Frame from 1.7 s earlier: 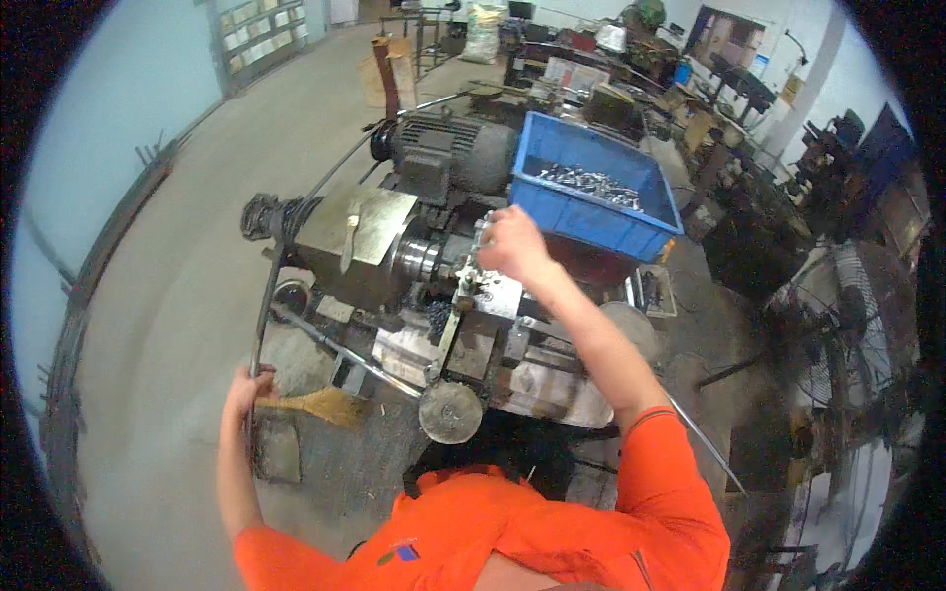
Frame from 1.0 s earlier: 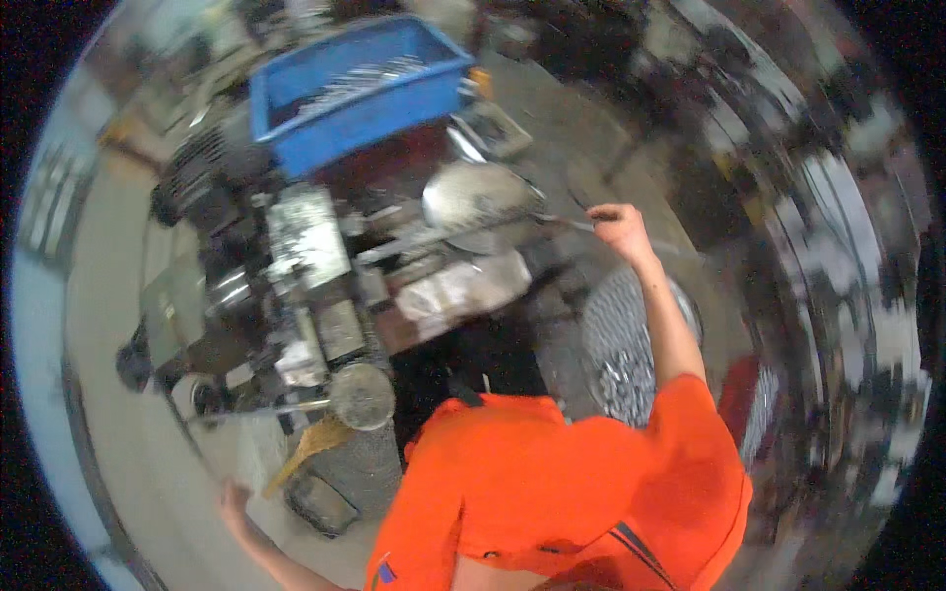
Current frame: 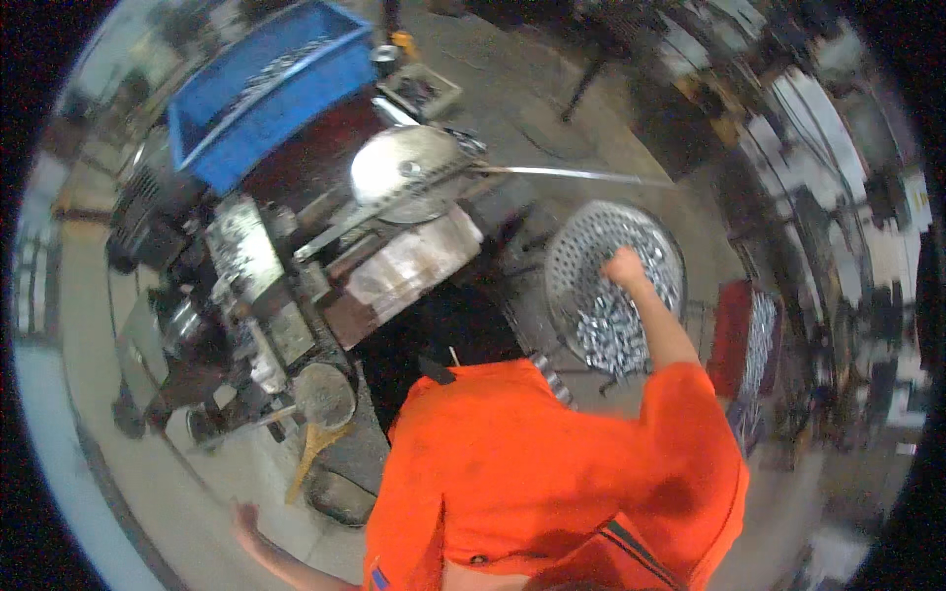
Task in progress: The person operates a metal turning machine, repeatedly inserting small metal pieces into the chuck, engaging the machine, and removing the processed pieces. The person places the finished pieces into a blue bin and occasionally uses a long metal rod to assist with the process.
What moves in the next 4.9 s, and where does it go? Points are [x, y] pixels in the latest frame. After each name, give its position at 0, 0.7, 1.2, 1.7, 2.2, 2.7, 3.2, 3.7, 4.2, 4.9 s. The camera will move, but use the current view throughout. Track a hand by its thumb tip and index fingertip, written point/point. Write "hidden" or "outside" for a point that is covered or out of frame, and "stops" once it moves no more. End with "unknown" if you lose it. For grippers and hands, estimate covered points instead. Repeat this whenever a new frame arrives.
long curved metal lever: [192, 465] [204, 463] [225, 490] [234, 495] [214, 518] [209, 502] stops
feed lever with large disc: [554, 171] [554, 171] [554, 171] [554, 171] [554, 171] [554, 171] [537, 190] [572, 188] [524, 262] [555, 195]
lathe tool carriage block: [248, 251] [248, 251] [248, 251] [248, 251] [248, 251] [248, 251] [248, 251] [266, 235] [261, 240] [255, 248]
small metal piece: [606, 272] [242, 283] [226, 287] [223, 289] [220, 291] stops
left hand: [230, 499]/[233, 496] [251, 487]/[244, 489] [278, 512]/[276, 519] [277, 511]/[275, 513] [234, 535]/[234, 539] [232, 512]/[225, 513] [284, 419]/[275, 416] [238, 440]/[241, 439] [220, 415]/[236, 424] [225, 418]/[237, 427]
right hand: [604, 266]/[612, 264] [280, 279]/[254, 275] [242, 289]/[236, 274] [229, 276]/[231, 275] [218, 276]/[227, 261] [285, 218]/[269, 215] [535, 185]/[528, 176] [609, 202]/[617, 190] [561, 299]/[562, 301] [603, 213]/[608, 194]

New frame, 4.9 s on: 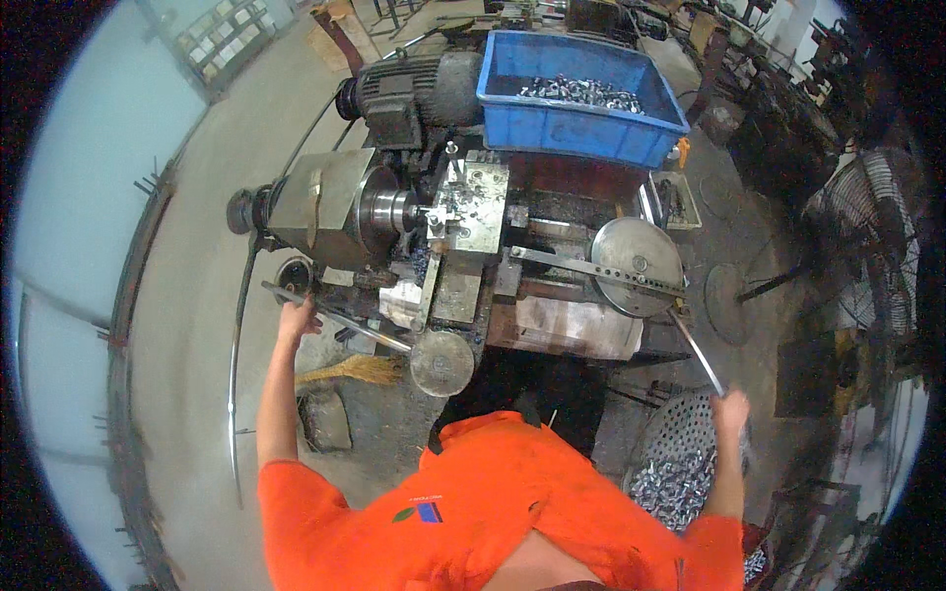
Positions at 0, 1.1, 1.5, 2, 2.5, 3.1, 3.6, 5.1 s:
long curved metal lever: [236, 340] [236, 340] [236, 340] [247, 350] [263, 311] [267, 285] stops
feed lever with large disc: [702, 359] [722, 358] stops
small metal piece: [418, 213] [418, 213] [418, 213] [410, 210] [467, 148] hidden hidden hidden
small metal piece: hidden hidden hidden hidden hidden hidden [699, 456] [711, 436]
left hand: [311, 294]/[313, 310] [363, 341]/[351, 337] [324, 340]/[319, 332] [248, 383]/[249, 398] [282, 392]/[264, 387] [442, 401]/[471, 355] [426, 430]/[470, 372] [317, 322]/[317, 300]
right hand: [718, 398]/[732, 385] [641, 384]/[644, 368] [537, 249]/[525, 226] [419, 223]/[422, 215] [476, 165]/[478, 150] [645, 348]/[648, 320] [693, 462]/[699, 454] [706, 449]/[707, 438]

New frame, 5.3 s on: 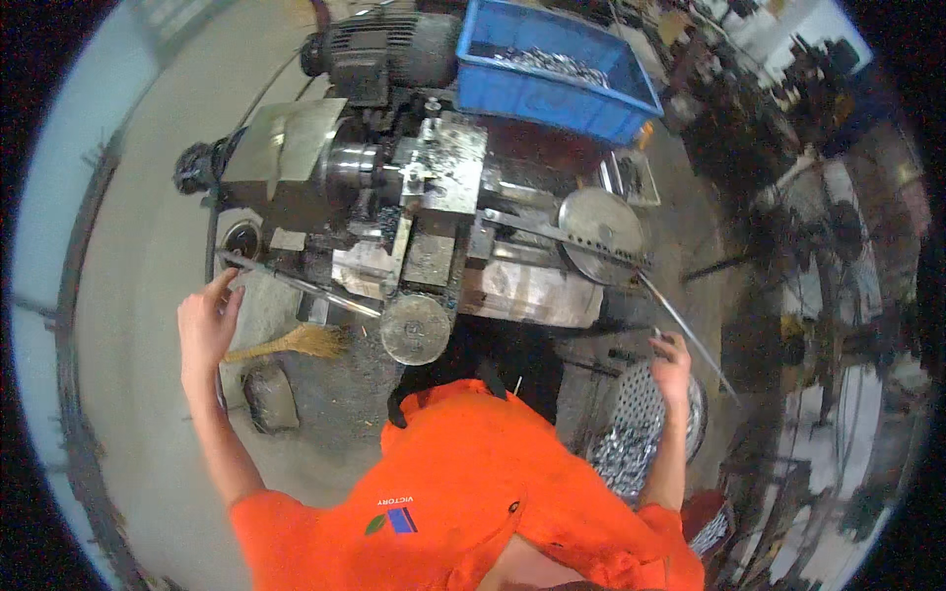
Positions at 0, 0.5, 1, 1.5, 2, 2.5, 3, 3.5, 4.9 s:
long curved metal lever: [210, 266] [212, 304] [215, 330] [169, 336] [191, 367] [181, 314] stops
feed lever with large disc: [680, 322] hidden hidden hidden hidden [677, 338] [679, 321] [627, 358] [721, 339]
small metal piece: [656, 334] [395, 164] [392, 158] [388, 153] [392, 166] stops
left hand: [237, 295]/[231, 276] [232, 383]/[211, 366] [224, 372]/[217, 375] [168, 357]/[167, 360] [199, 352]/[191, 352] [307, 319]/[300, 314] [264, 289]/[262, 287] [262, 255]/[270, 278] [312, 307]/[296, 307]
right hand: [653, 361]/[650, 341] [412, 191]/[404, 179] [382, 174]/[386, 157] [387, 162]/[397, 154] [427, 164]/[422, 152] [645, 295]/[642, 284] [693, 361]/[704, 350] [613, 408]/[612, 405] [619, 366]/[633, 344]

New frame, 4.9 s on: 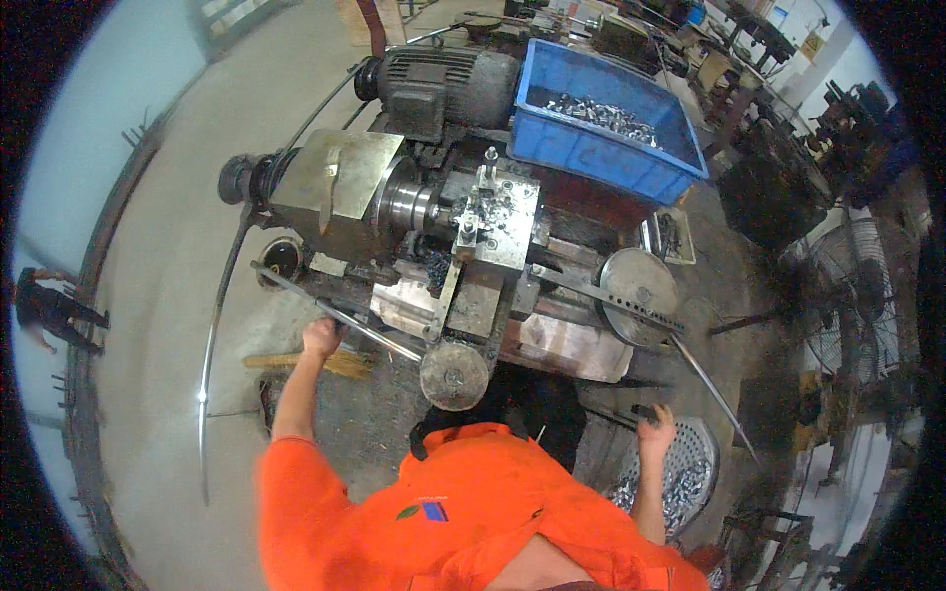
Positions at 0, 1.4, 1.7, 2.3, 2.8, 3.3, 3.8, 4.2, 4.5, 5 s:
long curved metal lever: [216, 310] [203, 344] [222, 364] [253, 352] [245, 290] [252, 285] [241, 266] [234, 289] [249, 310] [243, 341]
small metal piece: [445, 213] [444, 209] [435, 211] [443, 208] [547, 205] hidden hidden hidden hidden hidden
small metal piece: hidden hidden hidden hidden hidden hidden hidden [649, 474] [664, 458] [689, 430]
left hand: [345, 332]/[329, 328] [208, 358]/[203, 367] [230, 377]/[224, 380] [269, 362]/[265, 362] [259, 352]/[260, 353] [256, 345]/[255, 344] [237, 327]/[239, 324] [235, 341]/[240, 344] [251, 350]/[252, 351] [259, 348]/[260, 346]
right hand: [641, 423]/[657, 403] [447, 214]/[449, 209] [440, 218]/[442, 214] [452, 214]/[457, 207] [566, 209]/[570, 209] [655, 270]/[649, 239] [683, 483]/[684, 482] [655, 474]/[657, 474] [659, 472]/[659, 477] [695, 426]/[688, 431]

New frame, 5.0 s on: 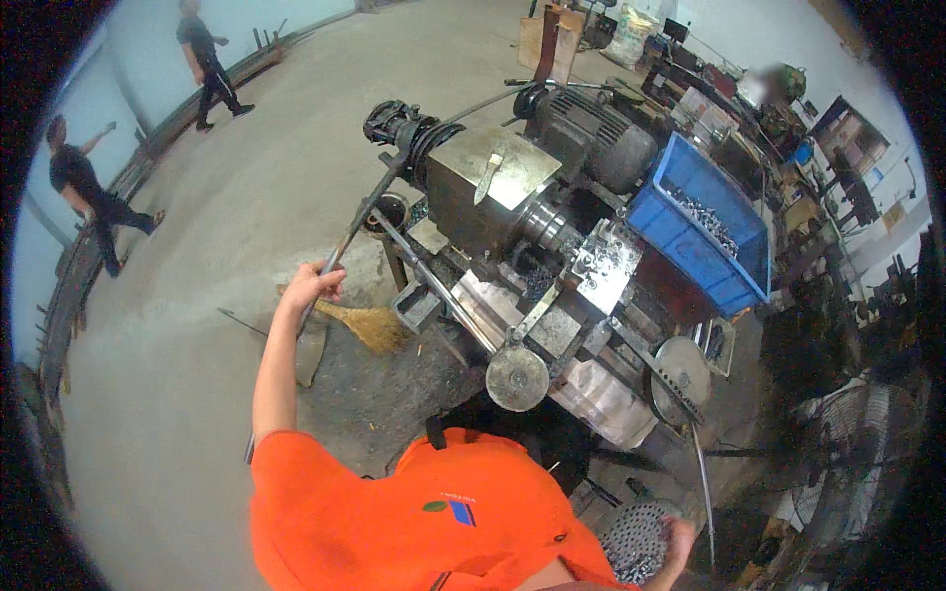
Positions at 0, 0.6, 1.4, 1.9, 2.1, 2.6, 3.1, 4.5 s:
long curved metal lever: [334, 257] [341, 248] [325, 273] [325, 272] [330, 268] [329, 246] [291, 210] [314, 232]
feed lever with large disc: [702, 476] [702, 476] [702, 476] [702, 476] [702, 476] [702, 476] [702, 476] [668, 488]
small metal piece: [665, 522] [596, 253] [566, 237] [562, 236] [565, 233] [569, 238] stops
left hand: [344, 272]/[342, 272] [335, 301]/[319, 293] [332, 307]/[316, 302] [327, 307]/[313, 303] [326, 307]/[312, 299] [297, 297]/[290, 294] [256, 241]/[254, 235] [410, 237]/[404, 251]
right hand: [673, 520]/[664, 522] [600, 281]/[596, 268] [566, 244]/[574, 240] [562, 245]/[569, 238] [566, 235]/[575, 237] [559, 228]/[567, 231] [609, 245]/[612, 241] [648, 527]/[655, 530]

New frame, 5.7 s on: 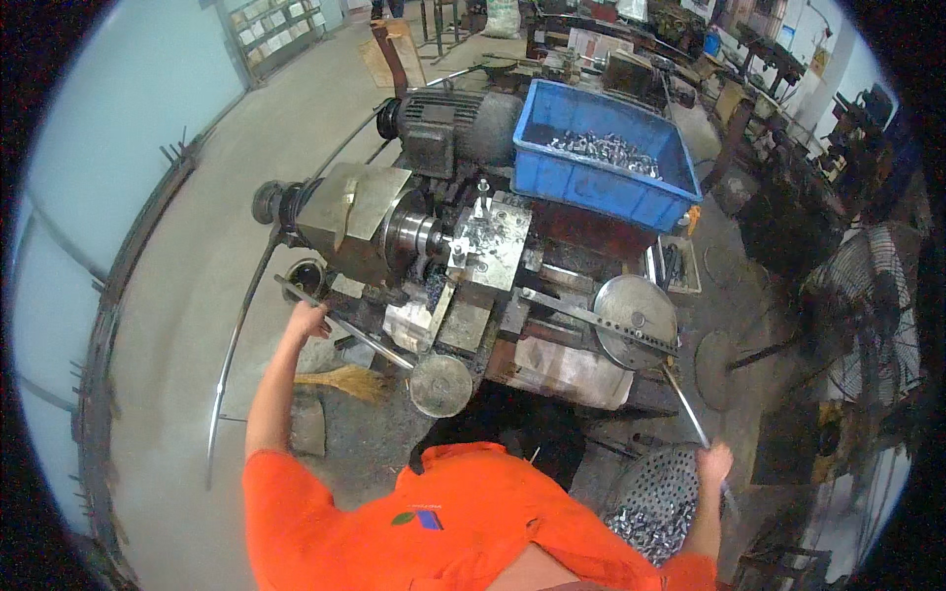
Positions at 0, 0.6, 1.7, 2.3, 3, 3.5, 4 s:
long curved metal lever: [235, 332] [235, 332] [240, 315] [233, 313] [232, 313] [229, 323] [258, 328]
left hand: [330, 299]/[327, 312] [358, 347]/[343, 342] [263, 327]/[257, 317] [232, 355]/[225, 359] [227, 354]/[222, 358] [235, 358]/[229, 360] [276, 375]/[270, 378]
right hand: [701, 453]/[710, 450] [689, 440]/[710, 434] [563, 281]/[555, 250] [452, 255]/[452, 247] [446, 250]/[449, 244] [444, 251]/[449, 243] [450, 245]/[458, 240]

